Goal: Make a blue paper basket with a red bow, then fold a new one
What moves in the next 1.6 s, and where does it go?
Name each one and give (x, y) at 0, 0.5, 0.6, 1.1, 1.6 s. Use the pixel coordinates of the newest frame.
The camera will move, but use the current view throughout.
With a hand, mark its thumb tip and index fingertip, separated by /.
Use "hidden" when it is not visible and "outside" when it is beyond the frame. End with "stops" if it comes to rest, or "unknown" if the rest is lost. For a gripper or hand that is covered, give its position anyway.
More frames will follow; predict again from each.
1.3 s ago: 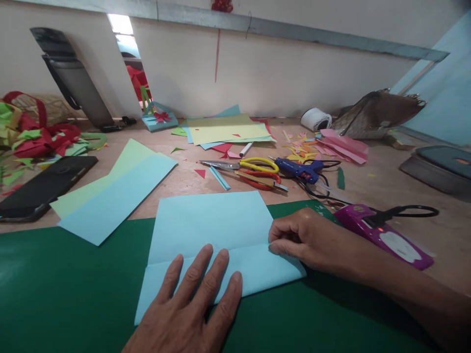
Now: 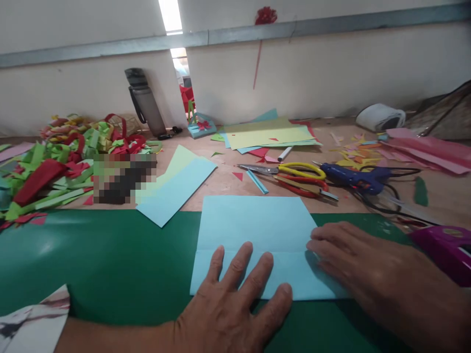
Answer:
left hand: (269, 324)/(289, 291) (262, 325)/(286, 297) (262, 324)/(287, 298) outside/(292, 300) outside/(303, 302)

